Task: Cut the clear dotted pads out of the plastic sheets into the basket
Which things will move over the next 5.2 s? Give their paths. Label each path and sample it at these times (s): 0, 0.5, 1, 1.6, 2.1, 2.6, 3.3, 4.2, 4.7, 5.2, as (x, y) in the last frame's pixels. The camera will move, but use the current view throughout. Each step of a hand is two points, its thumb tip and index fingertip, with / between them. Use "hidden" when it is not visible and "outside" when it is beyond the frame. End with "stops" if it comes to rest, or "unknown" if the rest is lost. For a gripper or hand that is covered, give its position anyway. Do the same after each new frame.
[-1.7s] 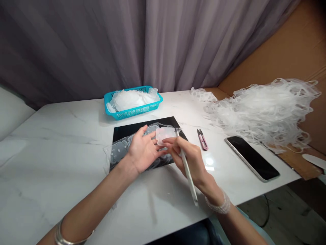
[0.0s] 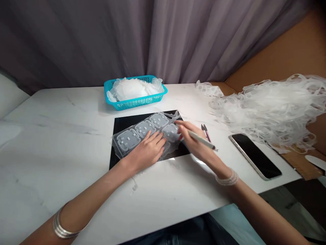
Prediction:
white craft knife: (201, 140) (181, 145) (177, 151) (248, 125) (234, 135) (203, 125) (208, 125) (209, 130) (173, 126) (171, 129)
clear plastic sheet of pads: (147, 136) (145, 137) (145, 137) (145, 136) (147, 135) (148, 136) (154, 142) (153, 138) (153, 140) (153, 140)
clear dotted pad: (171, 132) (171, 132) (171, 132) (207, 122) (167, 140) (165, 135) (168, 123) (137, 90) hidden hidden
left hand: (165, 148)/(170, 143) (163, 147)/(168, 143) (162, 147)/(164, 141) (163, 147)/(167, 140) (173, 137)/(175, 138) (167, 130)/(170, 132) (143, 119)/(155, 122) (146, 108)/(144, 90) (155, 137)/(158, 127) (155, 137)/(157, 126)
right hand: (182, 124)/(176, 123) (169, 139)/(164, 139) (167, 140)/(163, 139) (224, 114)/(223, 110) (218, 115)/(193, 126) (189, 119)/(198, 121) (179, 119)/(195, 122) (197, 111)/(187, 113) (162, 124)/(158, 126) (161, 125)/(159, 131)

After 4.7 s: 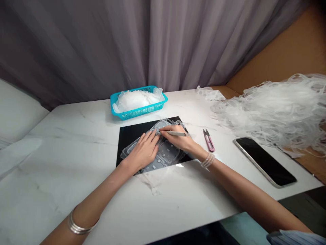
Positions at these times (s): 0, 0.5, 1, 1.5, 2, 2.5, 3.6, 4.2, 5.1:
white craft knife: (174, 133) (172, 136) (174, 139) (175, 147) (213, 115) (196, 120) (178, 115) (175, 120) (189, 107)
clear dotted pad: (162, 126) (162, 126) (162, 126) (162, 126) (180, 116) (162, 134) (151, 131) (151, 128) (154, 123)
left hand: (157, 144)/(160, 135) (157, 144)/(159, 134) (157, 145)/(160, 134) (157, 145)/(160, 135) (158, 142)/(162, 136) (168, 129)/(168, 128) (154, 120)/(151, 123) (162, 125)/(156, 119) (153, 112)/(155, 107)
right hand: (163, 131)/(159, 134) (162, 133)/(161, 138) (162, 134)/(159, 133) (162, 139)/(154, 135) (195, 108)/(192, 105) (183, 109)/(174, 121) (161, 123)/(172, 117) (164, 122)/(170, 119) (165, 116)/(180, 110)

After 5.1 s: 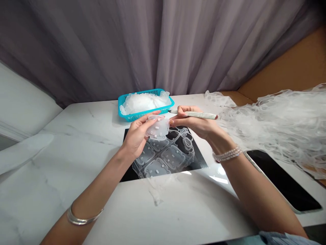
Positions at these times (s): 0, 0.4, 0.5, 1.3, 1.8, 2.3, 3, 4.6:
white craft knife: (196, 114) (196, 113) (197, 113) (205, 110) (216, 102) (202, 177) (188, 179) (236, 174)
clear plastic sheet of pads: (161, 155) (161, 155) (161, 155) (161, 155) (161, 155) (155, 153) stops
clear dotted pad: (158, 128) (160, 127) (161, 127) (161, 124) (134, 94) hidden hidden hidden
clear dotted pad: hidden hidden hidden hidden (172, 155) (172, 155) (172, 155) (182, 149)
left hand: (159, 117)/(161, 112) (157, 118)/(159, 112) (157, 118)/(158, 112) (146, 112)/(163, 113) (141, 100)/(134, 81) (164, 178)/(172, 161) (164, 171)/(165, 160) (168, 144)/(173, 155)
right hand: (170, 123)/(187, 117) (171, 119)/(188, 116) (172, 117)/(189, 115) (174, 107)/(193, 111) (201, 81)/(191, 101) (179, 166)/(177, 161) (170, 165)/(168, 165) (198, 158)/(188, 151)

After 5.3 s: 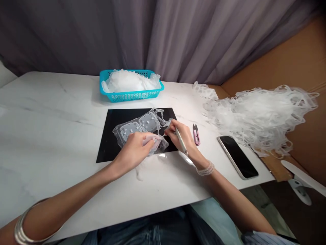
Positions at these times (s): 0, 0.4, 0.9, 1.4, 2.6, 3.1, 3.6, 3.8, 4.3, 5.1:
white craft knife: (181, 140) (173, 145) (191, 136) (183, 165) (180, 136) (168, 130) (158, 132) (160, 138) (158, 140) (196, 126)
clear plastic sheet of pads: (141, 130) (141, 130) (142, 129) (142, 129) (153, 132) (149, 136) stops
clear dotted pad: (153, 143) (152, 142) (148, 139) (147, 136) hidden hidden hidden hidden hidden hidden
clear dotted pad: hidden hidden hidden hidden hidden (143, 122) (143, 122) (143, 122) (143, 122) (160, 114)
left hand: (156, 140)/(161, 140) (155, 139)/(160, 139) (147, 129)/(158, 127) (137, 118)/(155, 125) (141, 136)/(147, 126) (143, 140)/(144, 131) (143, 140)/(143, 132) (143, 140)/(143, 133) (143, 141)/(143, 131) (141, 115)/(148, 125)
right hand: (167, 130)/(174, 132) (169, 132)/(173, 134) (162, 129)/(177, 131) (158, 136)/(170, 144) (176, 125)/(178, 128) (151, 121)/(151, 119) (142, 128)/(141, 130) (145, 131)/(145, 135) (144, 130)/(141, 131) (171, 117)/(164, 114)

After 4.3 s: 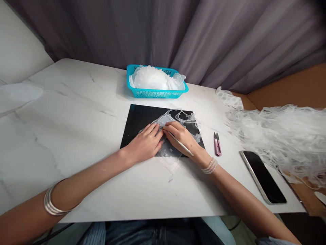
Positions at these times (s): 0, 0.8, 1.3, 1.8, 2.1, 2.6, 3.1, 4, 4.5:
white craft knife: (179, 143) (234, 137) (195, 137) (200, 123) (202, 129) (202, 142) (211, 136) (210, 142) (227, 136)
clear plastic sheet of pads: (167, 135) (167, 135) (167, 135) (171, 137) (178, 142) stops
clear dotted pad: (166, 120) (190, 117) (170, 138) (155, 124) (159, 128) (164, 128) (165, 126) (173, 125) hidden
left hand: (163, 141)/(163, 131) (169, 115)/(172, 126) (177, 134)/(177, 128) (158, 111)/(162, 111) (156, 114)/(166, 114) (155, 112)/(168, 118) (167, 126)/(172, 114) (159, 122)/(159, 116) unknown
right hand: (166, 131)/(161, 130) (205, 123)/(195, 118) (178, 123)/(188, 129) (192, 116)/(199, 119) (178, 122)/(189, 125) (180, 122)/(192, 131) (185, 125)/(197, 131) (184, 125)/(198, 132) (216, 110)/(204, 122)

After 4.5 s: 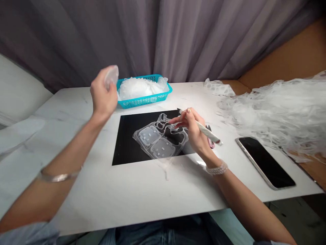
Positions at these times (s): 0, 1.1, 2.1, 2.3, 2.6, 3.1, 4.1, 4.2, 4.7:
white craft knife: (203, 129) (192, 131) (176, 177) (173, 172) (168, 169) (244, 127) (188, 148) (184, 151) (196, 146)
clear plastic sheet of pads: (159, 140) (159, 140) (159, 140) (159, 140) (159, 140) (156, 129) (159, 128) stops
clear dotted pad: (163, 149) (163, 149) (163, 149) (163, 149) (163, 149) (196, 121) (149, 143) (149, 144) (148, 141)
right hand: (186, 107)/(182, 119) (172, 122)/(172, 121) (163, 153)/(161, 162) (159, 151)/(158, 157) (156, 148)/(149, 143) (215, 117)/(211, 115) (165, 141)/(176, 139) (170, 139)/(176, 141) (166, 137)/(181, 137)

